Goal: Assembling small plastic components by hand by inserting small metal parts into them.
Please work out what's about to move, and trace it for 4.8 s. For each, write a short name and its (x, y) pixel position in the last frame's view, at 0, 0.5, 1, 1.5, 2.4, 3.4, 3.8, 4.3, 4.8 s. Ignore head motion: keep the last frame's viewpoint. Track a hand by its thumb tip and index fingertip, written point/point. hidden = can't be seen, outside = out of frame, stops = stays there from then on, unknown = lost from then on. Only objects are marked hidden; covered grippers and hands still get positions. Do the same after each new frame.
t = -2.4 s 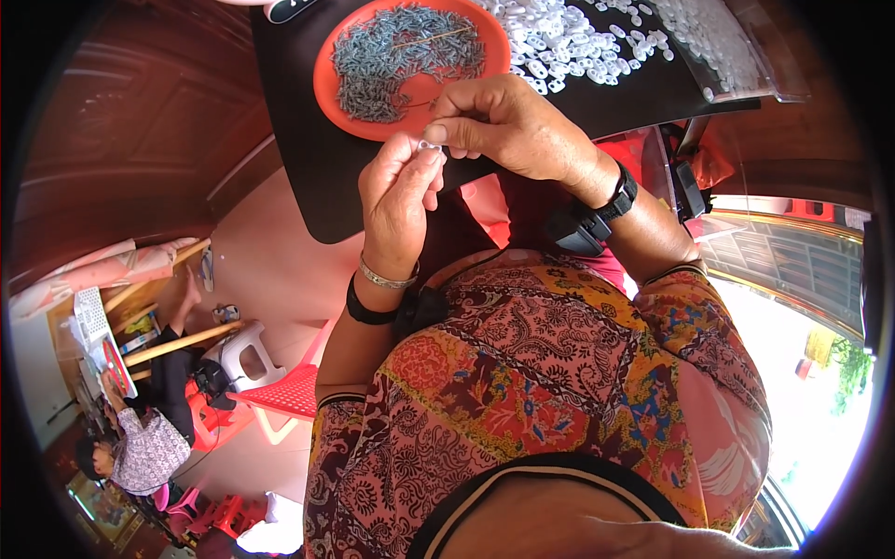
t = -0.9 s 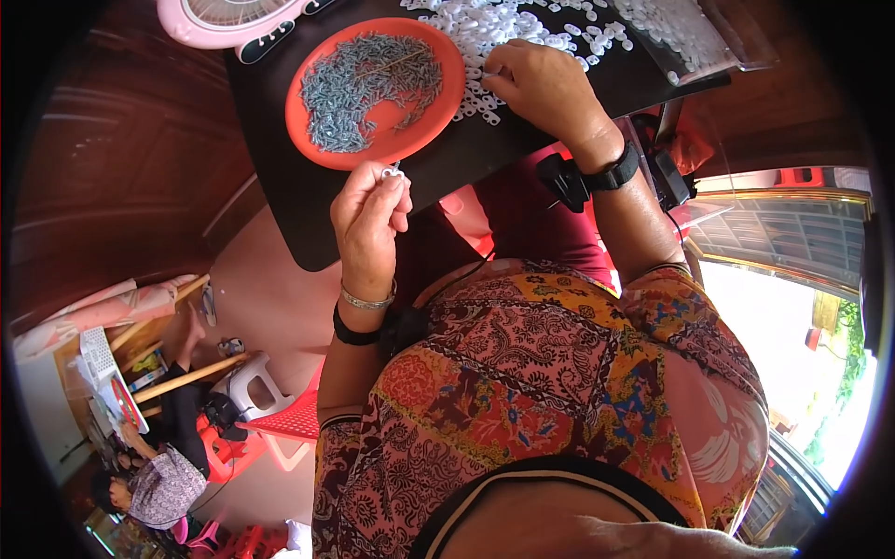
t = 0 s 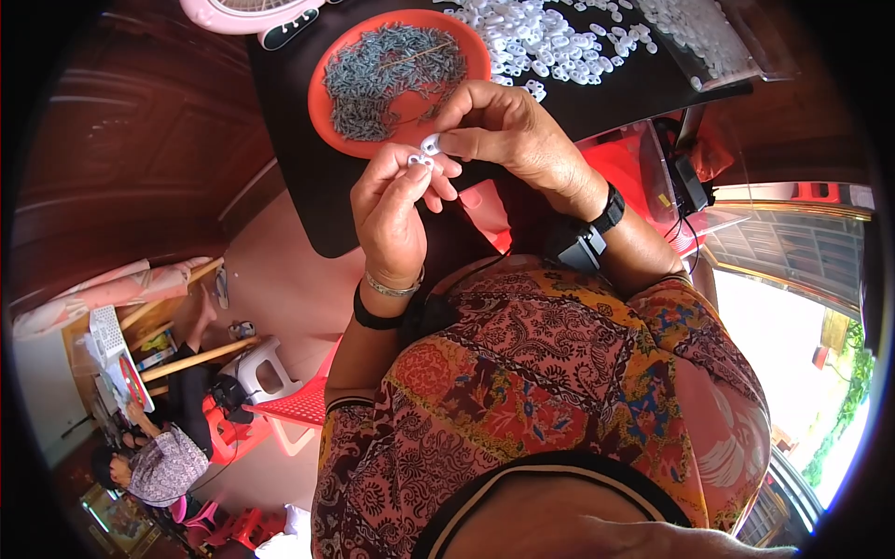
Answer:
white oval plastic piece: (420, 161) (425, 159) (428, 160) (423, 157) (432, 157) (427, 164) (431, 162) (518, 108) hidden
white oval plastic piece: (431, 144) (434, 133) (431, 139) (425, 149) (432, 153) (428, 159) (431, 159) (519, 105) hidden
right hand: (448, 138)/(436, 128) (450, 126)/(438, 122) (445, 138)/(436, 131) (438, 167)/(426, 146) (435, 174)/(420, 141) (430, 182)/(422, 152) (429, 179)/(417, 149) (493, 121)/(492, 97) (674, 3)/(674, 1)

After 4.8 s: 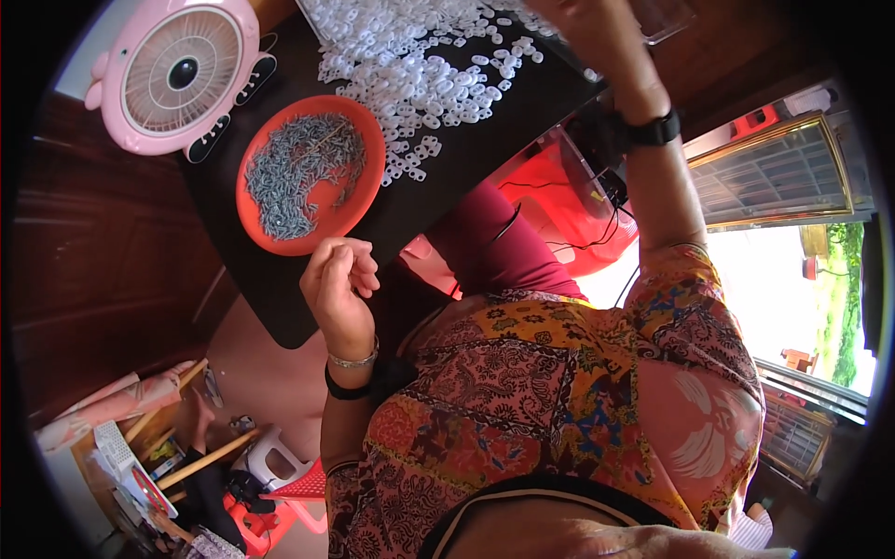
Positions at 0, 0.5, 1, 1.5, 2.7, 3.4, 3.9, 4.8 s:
white oval plastic piece: hidden hidden hidden (355, 228) (349, 250) (346, 252) (348, 299) (301, 275)
left hand: (339, 246)/(365, 250) (342, 250)/(365, 252) (345, 247)/(369, 248) (350, 236)/(377, 240) (329, 245)/(354, 253) (332, 254)/(357, 257) (349, 305)/(366, 308) (296, 278)/(314, 280)
right hand: (532, 5)/(533, 2) (432, 139)/(426, 131) (421, 119)/(419, 113) (381, 232)/(369, 217) (363, 250)/(362, 244) (360, 256)/(343, 242) (371, 301)/(356, 294) (330, 194)/(325, 193)

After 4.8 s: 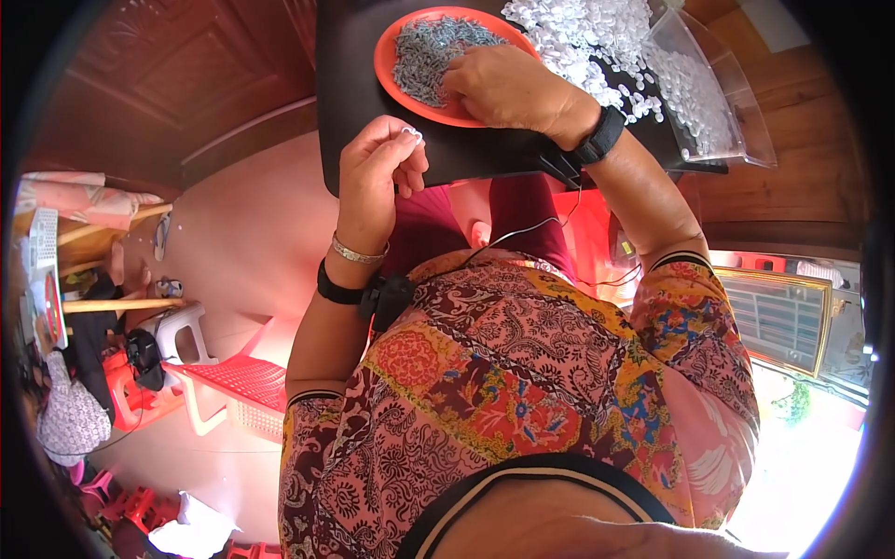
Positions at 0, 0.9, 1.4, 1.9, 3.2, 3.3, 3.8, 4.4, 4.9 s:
white oval plastic piece: (413, 134) (434, 111) (499, 96) (512, 105) (463, 135) (460, 137) (462, 138) (485, 127) (481, 130)
small metal pin: hidden hidden (521, 79) (519, 98) hidden hidden hidden (490, 119) (485, 122)
white oval plastic piece: hidden hidden hidden hidden hidden hidden hidden (498, 140) (499, 120)
left hand: (406, 133)/(418, 148) (423, 110)/(435, 126) (492, 90)/(498, 110) (508, 102)/(512, 120) (456, 133)/(463, 149) (452, 133)/(460, 148) (455, 135)/(460, 154) (475, 123)/(485, 139) (472, 128)/(483, 143)
right hand: (466, 97)/(459, 93) (469, 60)/(458, 47) (540, 78)/(526, 84) (530, 94)/(520, 97) (590, 95)/(589, 89) (587, 90)/(587, 85) (566, 85)/(567, 77) (500, 147)/(486, 130) (507, 121)/(491, 112)

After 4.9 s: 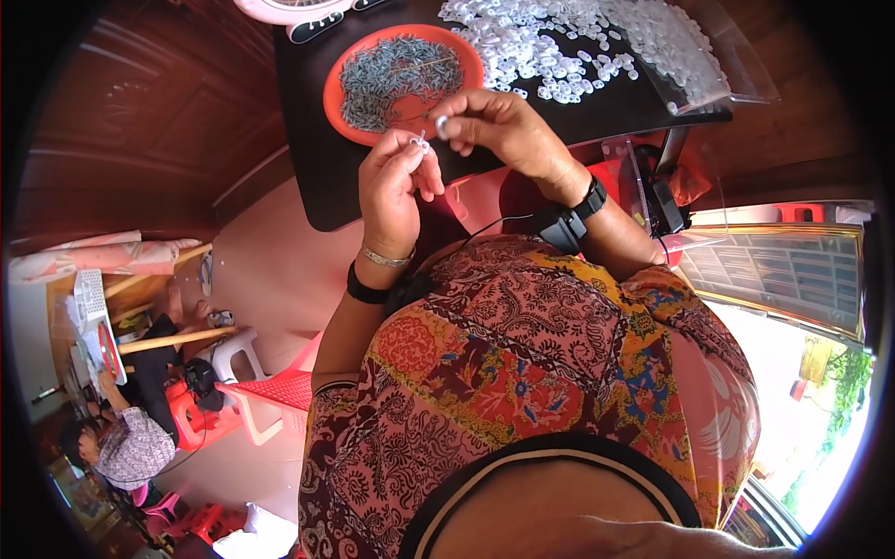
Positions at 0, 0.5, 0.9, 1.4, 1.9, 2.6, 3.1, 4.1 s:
white oval plastic piece: (421, 144) (429, 147) (432, 148) (429, 151) (435, 150) (439, 154) (442, 156) hidden
white oval plastic piece: (442, 127) (437, 129) (432, 138) (430, 143) (435, 146) (439, 150) (442, 154) hidden
left hand: (412, 145)/(426, 155) (425, 147)/(432, 160) (428, 148)/(432, 163) (418, 139)/(432, 157) (417, 142)/(436, 152) (411, 146)/(436, 157) (424, 146)/(440, 164) (425, 148)/(445, 161)
right hand: (448, 127)/(434, 121) (446, 122)/(435, 116) (444, 137)/(432, 129) (438, 159)/(429, 134) (435, 165)/(423, 131) (429, 170)/(420, 142) (443, 169)/(442, 147) (669, 17)/(671, 2)

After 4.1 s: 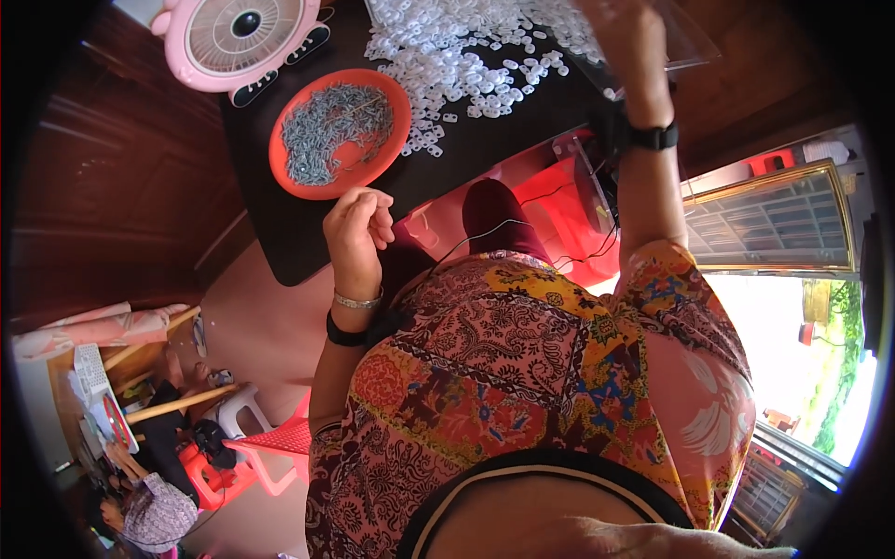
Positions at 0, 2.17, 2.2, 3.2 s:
white oval plastic piece: hidden (366, 215) (363, 214) (339, 218)
left hand: (364, 195)/(386, 203) (360, 217)/(376, 231) (358, 218)/(374, 231) (340, 224)/(347, 232)
right hand: (575, 2)/outside (363, 184)/(357, 178) (358, 174)/(351, 167) (347, 153)/(360, 145)

